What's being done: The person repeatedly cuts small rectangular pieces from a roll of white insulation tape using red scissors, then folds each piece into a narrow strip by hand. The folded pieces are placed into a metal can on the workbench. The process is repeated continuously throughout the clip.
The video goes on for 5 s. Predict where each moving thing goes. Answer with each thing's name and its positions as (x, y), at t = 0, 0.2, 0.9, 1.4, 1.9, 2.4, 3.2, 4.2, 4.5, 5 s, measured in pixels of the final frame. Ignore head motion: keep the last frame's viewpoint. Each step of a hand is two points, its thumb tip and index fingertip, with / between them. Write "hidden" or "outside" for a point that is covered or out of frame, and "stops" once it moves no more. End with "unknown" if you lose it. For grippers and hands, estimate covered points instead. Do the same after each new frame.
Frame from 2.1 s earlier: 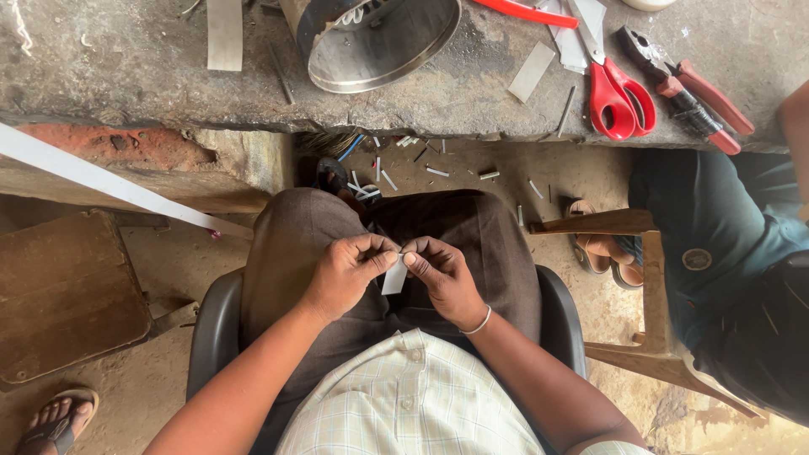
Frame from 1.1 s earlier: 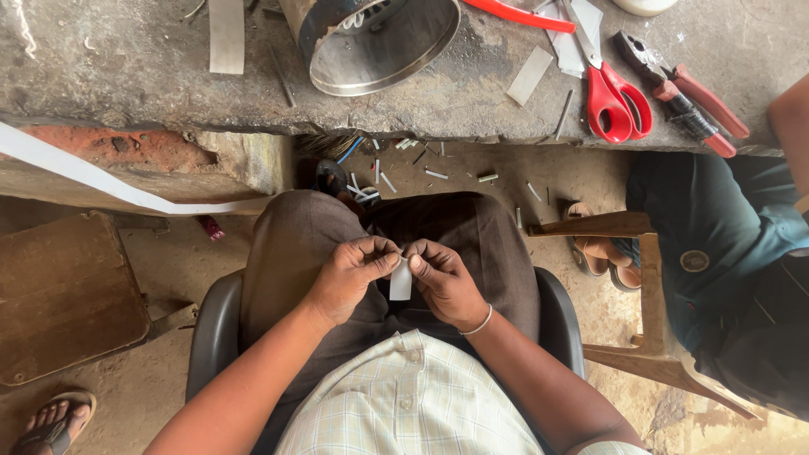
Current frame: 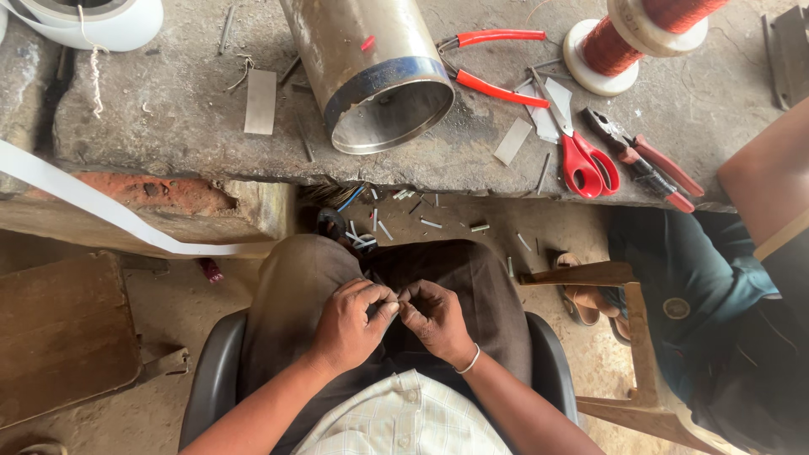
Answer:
folded white insulation strip: (386, 327) (382, 328) (385, 318) (387, 311) (398, 310) (399, 303) (401, 292) (393, 282) (390, 275) (378, 279)
left hand: (394, 305)/(389, 301) (391, 301)/(386, 297) (397, 299)/(392, 296) (390, 292)/(384, 290) (390, 294)/(387, 288) (391, 301)/(389, 294) (395, 289)/(390, 288) (388, 275)/(385, 273) (393, 284)/(388, 264) (375, 272)/(372, 261)
right hand: (398, 309)/(402, 305) (398, 305)/(401, 302) (405, 300)/(408, 299) (408, 294)/(404, 289) (400, 297)/(405, 294) (402, 306)/(405, 299) (423, 283)/(423, 283) (396, 296)/(396, 276) (397, 290)/(403, 279) (378, 307)/(375, 284)

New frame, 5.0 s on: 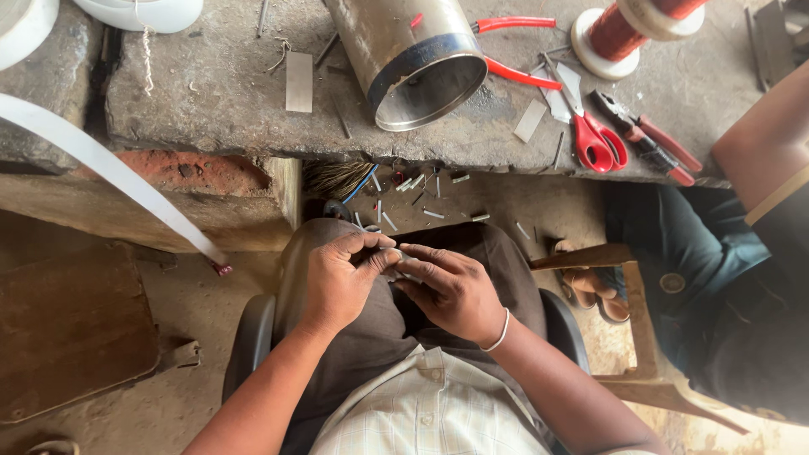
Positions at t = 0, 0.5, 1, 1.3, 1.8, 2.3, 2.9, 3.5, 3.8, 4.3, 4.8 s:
folded white insulation strip: (398, 259) (392, 252) (421, 128) hidden hidden hidden (433, 101) hidden hidden hidden hidden
left hand: (395, 253)/(391, 243) (380, 244)/(377, 235) (372, 230)/(373, 215) (394, 240)/(389, 227) (402, 251)/(395, 236) (405, 255)/(400, 241) (404, 256)/(399, 241) (400, 260)/(397, 247) (399, 262)/(397, 248) (397, 266)/(394, 252) (396, 269)/(393, 255)
right hand: (400, 285)/(398, 262) (392, 282)/(377, 260) (428, 176)/(420, 144) (426, 110)/(419, 86) (430, 116)/(423, 92) (431, 109)/(424, 93) (415, 100)/(428, 91) (416, 88)/(422, 90) (415, 91)/(421, 94) (428, 94)/(426, 80) (433, 96)/(419, 75)

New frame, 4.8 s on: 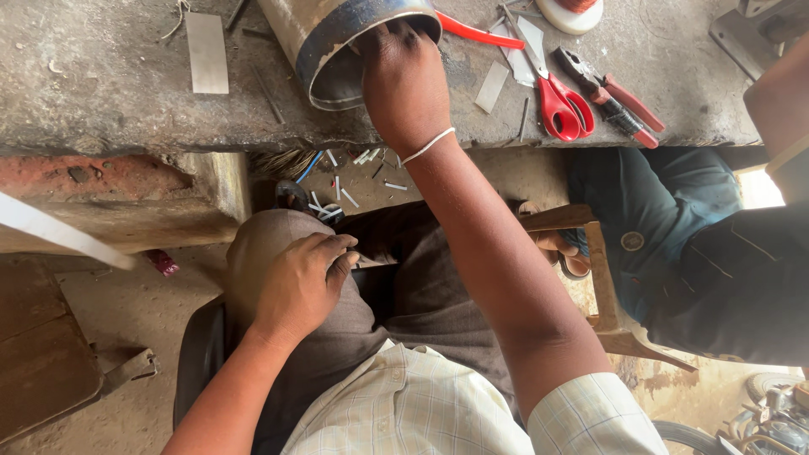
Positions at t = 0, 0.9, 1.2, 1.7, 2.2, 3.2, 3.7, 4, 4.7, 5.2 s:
flat rectangular insulation strip: (207, 53) (207, 53) (207, 53) (207, 53) (207, 53) (207, 53) (207, 53) (207, 53) outside hidden
white insulation piece: hidden hidden hidden hidden (525, 30) hidden hidden hidden (412, 222) (393, 250)
left hand: (354, 256)/(350, 240) (352, 254)/(350, 239) (353, 251)/(350, 235) (345, 248)/(342, 234) (347, 249)/(344, 235) (341, 240)/(341, 227) (253, 160)/(249, 141) (191, 32)/outside (133, 1)/outside (475, 328)/(481, 311)
right hand: (378, 56)/(359, 32) (410, 97)/(414, 83) (558, 32)/(561, 7) (519, 48)/(524, 4) (520, 41)/(524, 16) (512, 6)/outside outside outside (418, 222)/(416, 204) (395, 246)/(387, 243)

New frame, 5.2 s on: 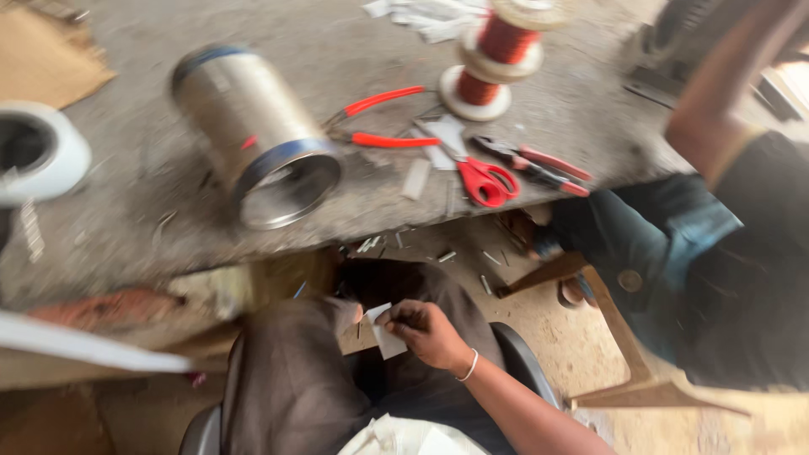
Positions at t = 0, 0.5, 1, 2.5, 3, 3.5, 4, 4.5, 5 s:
flat rectangular insulation strip: hidden hidden hidden (371, 343) (358, 332) (354, 328) (359, 322) (356, 319) (353, 317)
white insulation piece: (386, 330) (389, 337) (391, 336) (381, 341) (369, 328) (365, 324) (369, 319) (368, 315) (366, 312)
red-handled scissors: (471, 168) (471, 168) (471, 168) (471, 168) (471, 168) (471, 168) (471, 168) (471, 168) (502, 158)
left hand: (438, 394)/(441, 376) outside/(489, 449) outside/(497, 431) (374, 336)/(369, 310) (359, 323)/(355, 300) (356, 318)/(351, 297) (366, 321)/(364, 313) (364, 319)/(364, 321) (364, 316)/(364, 321)
right hand: (387, 326)/(379, 324) (389, 334)/(383, 332) (391, 333)/(386, 332) (383, 328)/(377, 318) (373, 346)/(370, 329) (376, 341)/(373, 330) (379, 334)/(376, 320) (520, 176)/(521, 164) (521, 173)/(521, 161)

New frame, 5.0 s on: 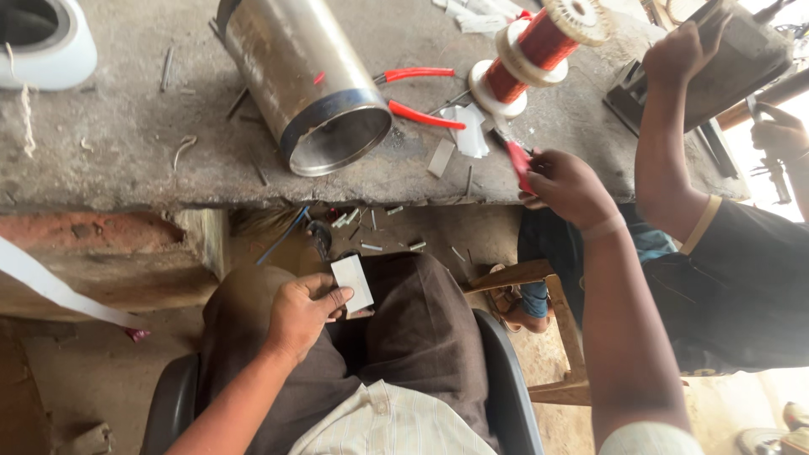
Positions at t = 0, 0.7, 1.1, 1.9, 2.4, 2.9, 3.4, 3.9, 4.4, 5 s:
flat rectangular insulation strip: (351, 283) (340, 266) (345, 270) (343, 271) (353, 279) (352, 280) (360, 287) (360, 285) (363, 288) (205, 178)
white insulation piece: (358, 282) (346, 265) (350, 269) (348, 269) (357, 278) (356, 279) (363, 286) (361, 285) (370, 287) (386, 290)
red-handled scissors: (516, 157) (377, 329) (376, 326) (375, 326) (377, 323) (376, 323) (379, 320) (476, 232) (488, 161) (488, 161)
left hand: (355, 285)/(354, 290) (340, 272)/(342, 260) (345, 278)/(345, 267) (343, 279)/(341, 266) (354, 284)/(352, 272) (355, 284)/(353, 271) (362, 291)/(361, 277) (360, 293)/(362, 274) (365, 293)/(369, 271) (208, 193)/(157, 130)
right hand: (522, 175)/(521, 165) (393, 367)/(377, 346) (390, 365)/(375, 347) (384, 361)/(374, 352) (386, 360)/(373, 346) (385, 356)/(374, 348) (387, 356)/(376, 344) (477, 270)/(475, 252) (469, 195)/(471, 175) (388, 284)/(392, 304)

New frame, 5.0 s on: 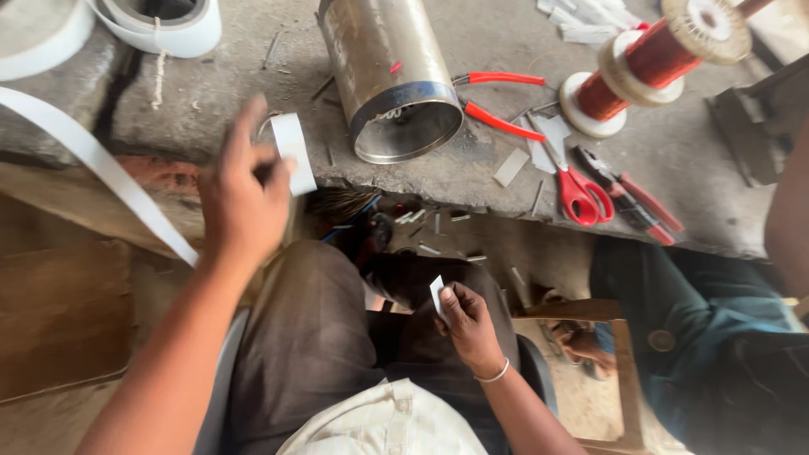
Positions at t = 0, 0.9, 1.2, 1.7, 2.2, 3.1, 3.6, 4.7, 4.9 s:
flat rectangular insulation strip: (293, 153) (283, 121) stops
white insulation piece: (437, 294) (392, 306) (395, 311) (390, 306) (399, 328) stops
left hand: (293, 167)/(262, 105) (394, 287)/(395, 281) (398, 295)/(404, 293) (397, 297)/(395, 273) (403, 302)/(400, 296) (401, 308)/(399, 299) (402, 309)/(398, 300) (407, 304)/(413, 303) (406, 304)/(412, 302)
right hand: (440, 289)/(440, 310) (401, 311)/(398, 313) (416, 299)/(390, 305) (399, 311)/(401, 296) (399, 309)/(400, 297) (407, 313)/(404, 306) (407, 311)/(406, 309) stops

